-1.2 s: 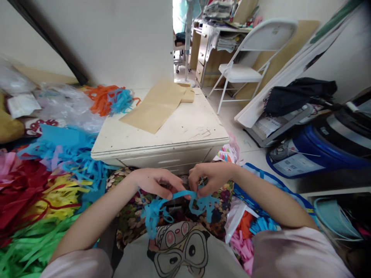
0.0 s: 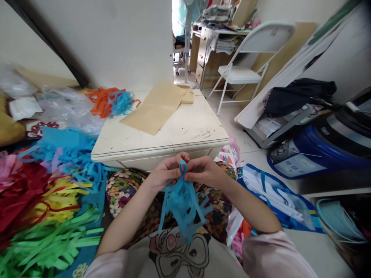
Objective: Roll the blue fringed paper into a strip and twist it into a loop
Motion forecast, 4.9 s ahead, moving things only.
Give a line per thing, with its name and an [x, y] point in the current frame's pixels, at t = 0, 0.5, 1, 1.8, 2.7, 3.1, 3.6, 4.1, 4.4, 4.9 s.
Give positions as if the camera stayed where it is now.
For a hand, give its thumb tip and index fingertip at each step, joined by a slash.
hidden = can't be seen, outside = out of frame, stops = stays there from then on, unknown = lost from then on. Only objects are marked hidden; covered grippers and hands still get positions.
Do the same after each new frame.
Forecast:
blue fringed paper: [182, 197] [180, 192] [182, 191] [182, 193] [189, 202] [184, 197] [166, 178] [175, 181] [177, 178] [180, 178]
left hand: [183, 172]/[179, 171] [180, 169]/[177, 167] [180, 166]/[178, 164] [176, 164]/[177, 160] [165, 187]/[167, 181] [157, 188]/[158, 189] [120, 142]/[122, 142] [91, 107]/[91, 108] [98, 114]/[95, 116] [82, 111]/[83, 111]
right hand: [183, 180]/[184, 178] [180, 174]/[180, 172] [180, 175]/[180, 171] [177, 170]/[180, 175] [181, 193]/[182, 194] [172, 190]/[172, 192] [161, 180]/[161, 188] [167, 173]/[167, 182] [168, 170]/[168, 180] [173, 169]/[174, 172]

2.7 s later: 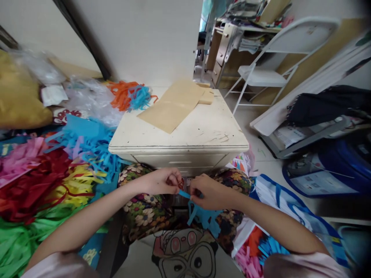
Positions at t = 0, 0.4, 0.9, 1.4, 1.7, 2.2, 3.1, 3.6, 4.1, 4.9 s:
blue fringed paper: [202, 210] [197, 204] [179, 180] [188, 184] [190, 182] [193, 182] [185, 165] [195, 170] [189, 165] [176, 167]
left hand: [178, 190]/[180, 184] [171, 190]/[172, 192] [138, 138]/[140, 139] [112, 99]/[111, 101] [117, 107]/[114, 109] [104, 103]/[105, 103] [173, 138]/[172, 142] [177, 145]/[177, 147] [179, 143]/[179, 144] [177, 138]/[176, 141]
right hand: [194, 198]/[194, 200] [185, 194]/[184, 196] [174, 181]/[173, 190] [181, 175]/[179, 185] [182, 173]/[181, 182] [186, 171]/[186, 174] [180, 146]/[180, 149] [186, 150]/[185, 154] [183, 146]/[183, 144] [179, 143]/[178, 145]

